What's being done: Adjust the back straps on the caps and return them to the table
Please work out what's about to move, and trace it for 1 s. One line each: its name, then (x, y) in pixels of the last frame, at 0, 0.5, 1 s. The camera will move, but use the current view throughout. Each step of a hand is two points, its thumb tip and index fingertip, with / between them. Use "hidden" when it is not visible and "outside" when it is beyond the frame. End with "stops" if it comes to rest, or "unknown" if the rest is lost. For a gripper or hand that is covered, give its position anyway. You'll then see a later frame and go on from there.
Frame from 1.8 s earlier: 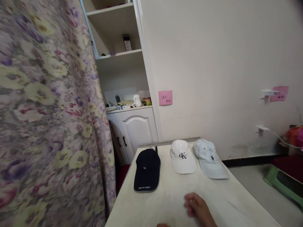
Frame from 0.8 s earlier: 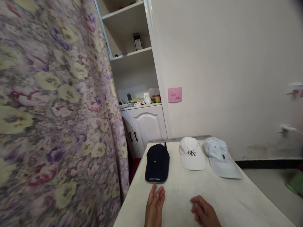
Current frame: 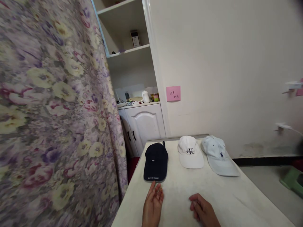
dark navy baseball cap: (156, 161) (155, 157) (154, 147)
left hand: (157, 189)/(155, 182) (152, 176)/(151, 172) (151, 156)/(151, 153)

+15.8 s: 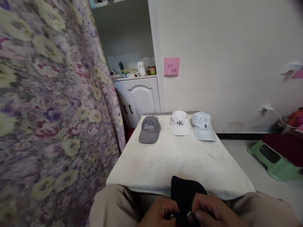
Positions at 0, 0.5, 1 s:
left hand: (192, 221)/outside outside (191, 221)/outside
right hand: (194, 215)/(200, 221) (193, 214)/(200, 222) (192, 209)/(194, 218)

